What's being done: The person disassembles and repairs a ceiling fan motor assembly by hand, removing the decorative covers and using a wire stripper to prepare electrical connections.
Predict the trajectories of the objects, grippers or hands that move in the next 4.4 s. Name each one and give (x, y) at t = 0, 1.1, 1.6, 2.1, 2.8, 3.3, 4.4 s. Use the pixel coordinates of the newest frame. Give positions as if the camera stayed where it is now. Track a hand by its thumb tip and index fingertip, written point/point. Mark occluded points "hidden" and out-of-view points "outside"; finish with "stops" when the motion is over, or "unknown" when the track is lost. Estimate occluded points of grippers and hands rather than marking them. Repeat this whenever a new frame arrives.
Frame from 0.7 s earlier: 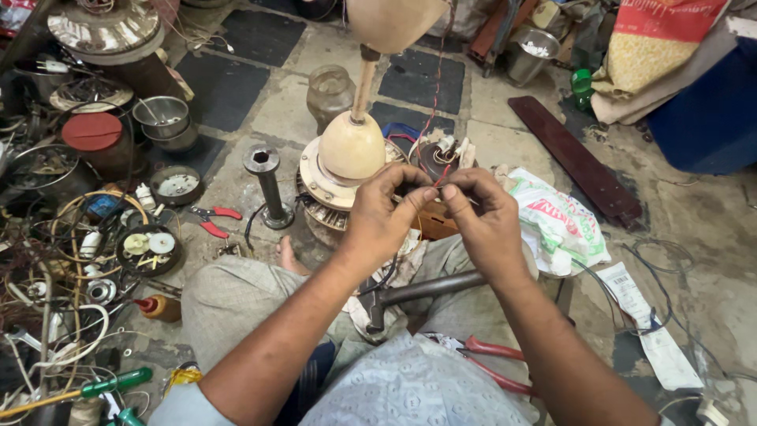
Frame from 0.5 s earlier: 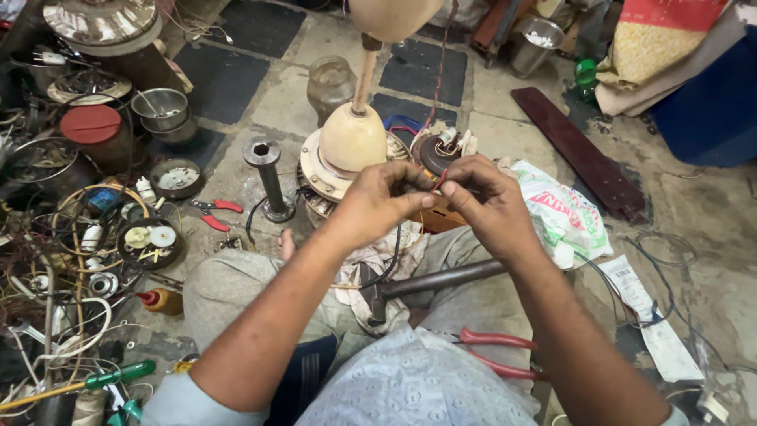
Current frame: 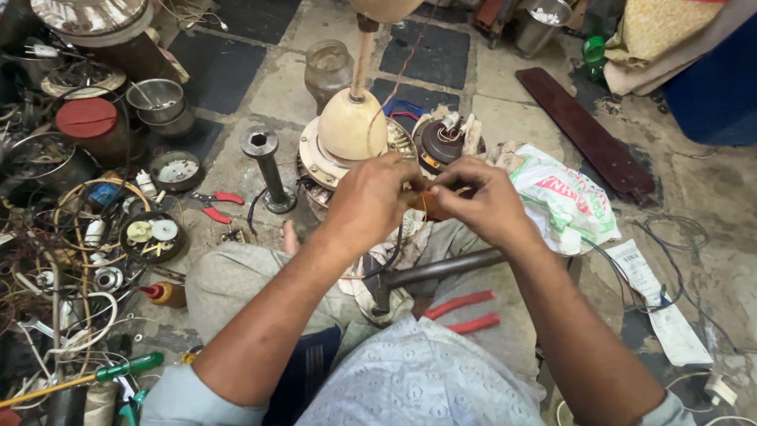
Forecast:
thin red twisted wire: (374, 124) (397, 113) (384, 119) (393, 102) (419, 152) (406, 140) (451, 103)
wooden socket box with switch and red indicator: (431, 205) (431, 205) (431, 205) (431, 205) (431, 205) (444, 195) (498, 128)
left hand: (416, 197)/(421, 188) (413, 167)/(408, 160) (410, 169)/(401, 159) (415, 177)/(411, 163) (413, 173)/(411, 158) (389, 164)/(391, 159) (442, 110)/(438, 106)
right hand: (436, 195)/(438, 187) (439, 169)/(444, 163) (432, 167)/(445, 148) (433, 175)/(433, 169) (436, 181)/(441, 175) (458, 221)/(461, 180) (541, 140)/(503, 139)

